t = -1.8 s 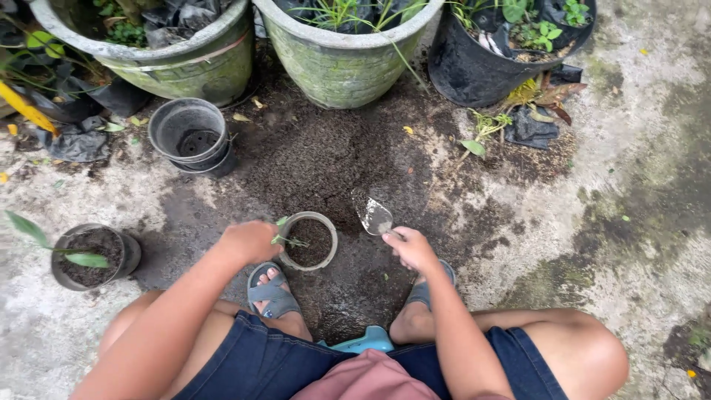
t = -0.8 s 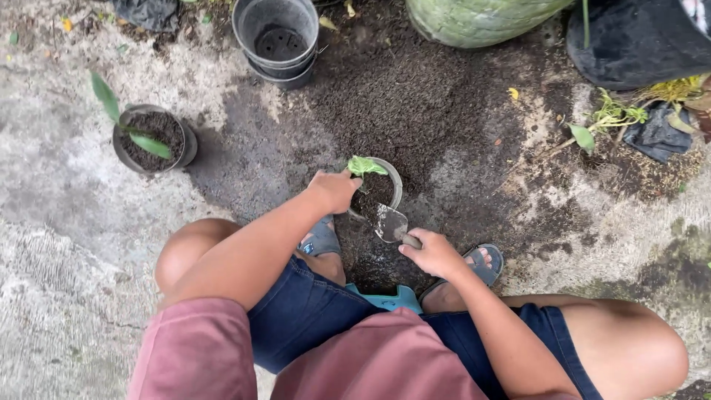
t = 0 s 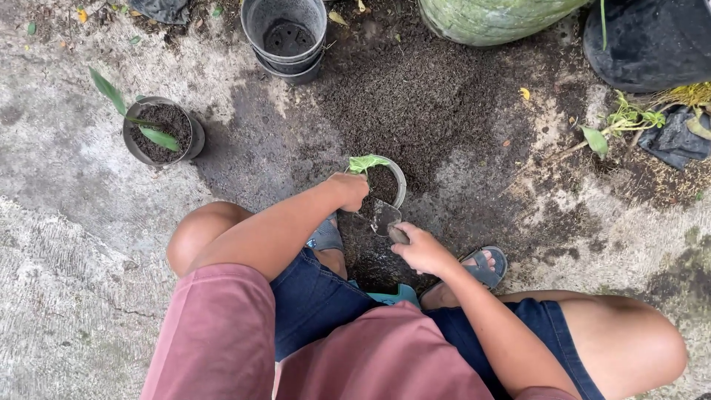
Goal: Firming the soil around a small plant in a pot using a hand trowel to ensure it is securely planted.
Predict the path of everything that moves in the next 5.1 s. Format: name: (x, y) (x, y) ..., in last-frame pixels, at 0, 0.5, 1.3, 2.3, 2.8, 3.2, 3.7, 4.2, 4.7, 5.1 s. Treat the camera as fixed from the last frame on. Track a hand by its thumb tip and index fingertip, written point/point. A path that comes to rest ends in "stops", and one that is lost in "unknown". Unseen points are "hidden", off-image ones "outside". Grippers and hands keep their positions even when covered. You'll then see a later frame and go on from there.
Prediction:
metal hand trowel: (389, 223) (380, 216) (386, 213) (392, 214) (400, 214) (406, 212) (465, 208) (452, 223) (428, 189) (426, 193)
left hand: (355, 197)/(355, 200) (359, 191)/(361, 188) (357, 189)/(361, 187) (356, 189)/(361, 184) (355, 185)/(360, 184) (357, 183)/(359, 180) (389, 179)/(386, 177) (408, 183)/(411, 181) (405, 177)/(409, 171) (396, 177)/(398, 173)
right hand: (395, 246)/(399, 229) (387, 249)/(386, 226) (405, 252)/(387, 228) (418, 251)/(396, 233) (430, 248)/(408, 233) (434, 248)/(414, 232) (472, 239)/(477, 220) (456, 249)/(464, 241) (428, 204)/(434, 202) (430, 210)/(432, 216)

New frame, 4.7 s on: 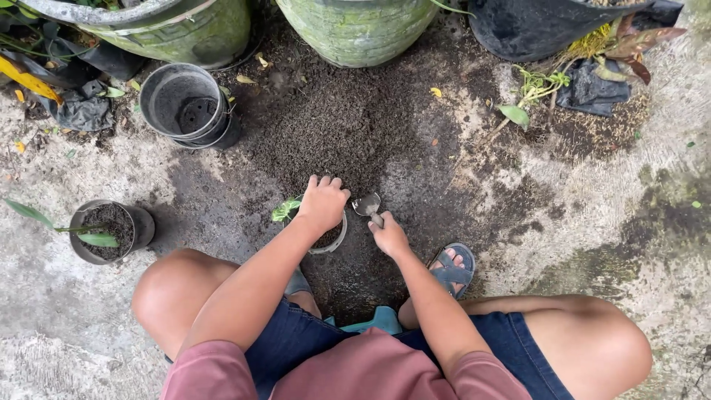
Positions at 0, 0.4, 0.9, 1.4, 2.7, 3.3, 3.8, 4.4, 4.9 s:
metal hand trowel: (369, 208) (366, 212) (385, 205) (390, 208) (419, 203) (375, 209) (379, 210) (391, 211) (398, 204)
left hand: (339, 204)/(343, 197) (331, 206)/(334, 202) (340, 209)/(344, 205) (363, 212)/(360, 189) (347, 195)/(351, 193) (340, 193)/(343, 189) (351, 200)/(345, 191) (353, 202)/(357, 196) (356, 207)/(355, 194)
right hand: (370, 222)/(380, 218) (373, 228)/(381, 232) (395, 222)/(393, 233) (394, 230)/(399, 235) (409, 238)/(423, 230) (383, 229)/(388, 234) (393, 225)/(392, 241) (395, 232)/(398, 241) (399, 236)/(405, 235)

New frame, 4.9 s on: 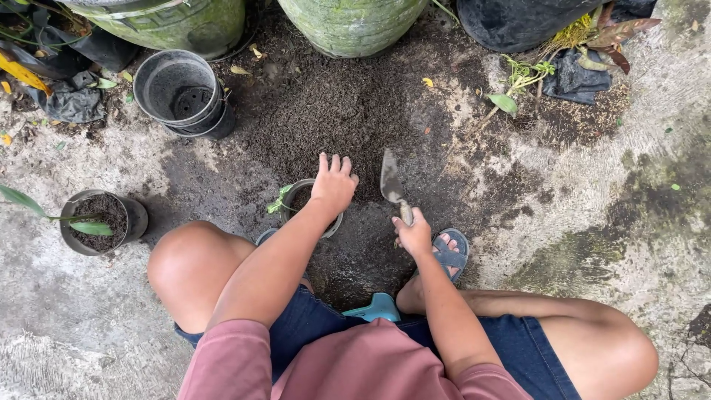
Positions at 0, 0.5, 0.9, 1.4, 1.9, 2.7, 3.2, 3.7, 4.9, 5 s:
metal hand trowel: (393, 188) (379, 196) (388, 198) (368, 233) (350, 252) (322, 244) (315, 248) stops
left hand: (352, 191)/(351, 179) (339, 197)/(336, 180) (305, 219)/(290, 193) (292, 205)/(291, 200) (300, 208)/(301, 203) (291, 192)/(291, 188) (300, 191)/(306, 191) (310, 193)/(321, 190) (306, 191)/(329, 170) (306, 191)/(329, 170)
right hand: (395, 219)/(401, 219) (378, 224)/(390, 217) (401, 233)/(408, 223) (398, 263)/(399, 249) (379, 276)/(380, 263) (337, 261)/(345, 250) (334, 260)/(340, 260) (331, 257)/(338, 262) (327, 246)/(332, 253) (326, 245)/(330, 251)

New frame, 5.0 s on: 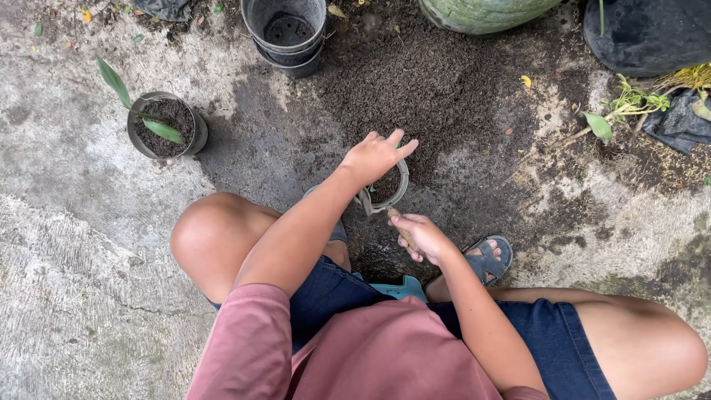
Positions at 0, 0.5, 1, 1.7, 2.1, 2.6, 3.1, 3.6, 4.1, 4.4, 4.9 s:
metal hand trowel: (375, 211) (376, 213) (390, 224) (409, 230) (391, 217) (380, 211) stops
left hand: (384, 157)/(415, 143) (379, 159)/(405, 147) (370, 173)/(376, 169) (374, 177)/(368, 166) (383, 164)/(380, 162) (379, 161)/(383, 164) (383, 159)/(385, 163) (384, 160)/(386, 162) stops
right hand: (392, 216)/(390, 224) (392, 221)/(392, 227) (415, 240)/(418, 240) (436, 243)/(441, 237) (412, 236)/(419, 225) (399, 223)/(401, 220) (401, 220)/(403, 218) (402, 221)/(403, 219) (401, 220)/(403, 218) (402, 219)/(403, 218) (402, 213)/(402, 213)

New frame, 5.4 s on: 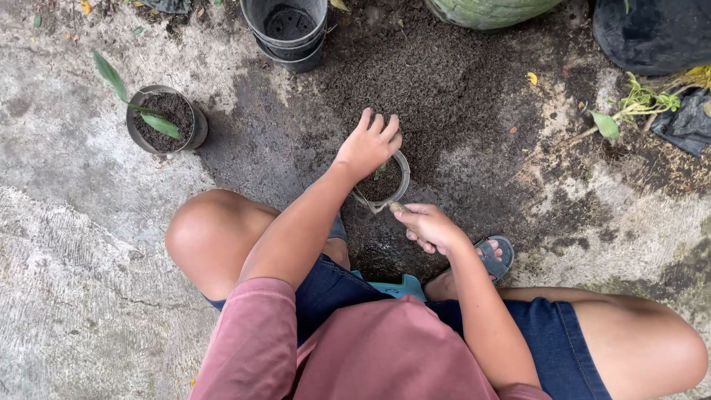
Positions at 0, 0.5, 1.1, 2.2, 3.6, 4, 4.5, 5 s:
metal hand trowel: (374, 208) (380, 213) (377, 211) (366, 194) (438, 210) (431, 190) (443, 183) (411, 171)
left hand: (385, 145)/(396, 136) (368, 159)/(332, 158) (343, 162)/(341, 165) (343, 156)/(345, 161) (421, 159)/(414, 163) (384, 171)/(372, 162) (382, 201)/(380, 190) (376, 203)/(376, 196)
right hand: (396, 212)/(397, 209) (400, 217)/(404, 213) (398, 215)/(399, 210) (378, 219)/(384, 201) (446, 247)/(449, 233) (437, 226)/(438, 217) (461, 232)/(460, 219) (426, 206)/(428, 199)

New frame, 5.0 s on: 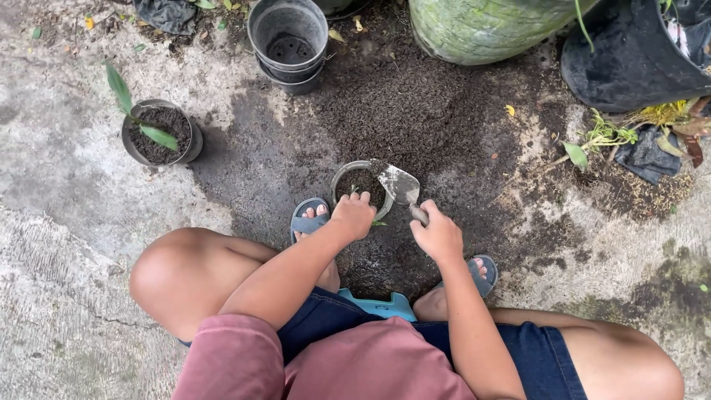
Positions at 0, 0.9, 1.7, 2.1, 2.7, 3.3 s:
metal hand trowel: (403, 189) (402, 190) (384, 187) stops
left hand: (368, 221)/(367, 214) (365, 223)/(365, 205) stops
right hand: (418, 222)/(419, 216) (416, 226)/(416, 215) (396, 210)/(403, 215) stops

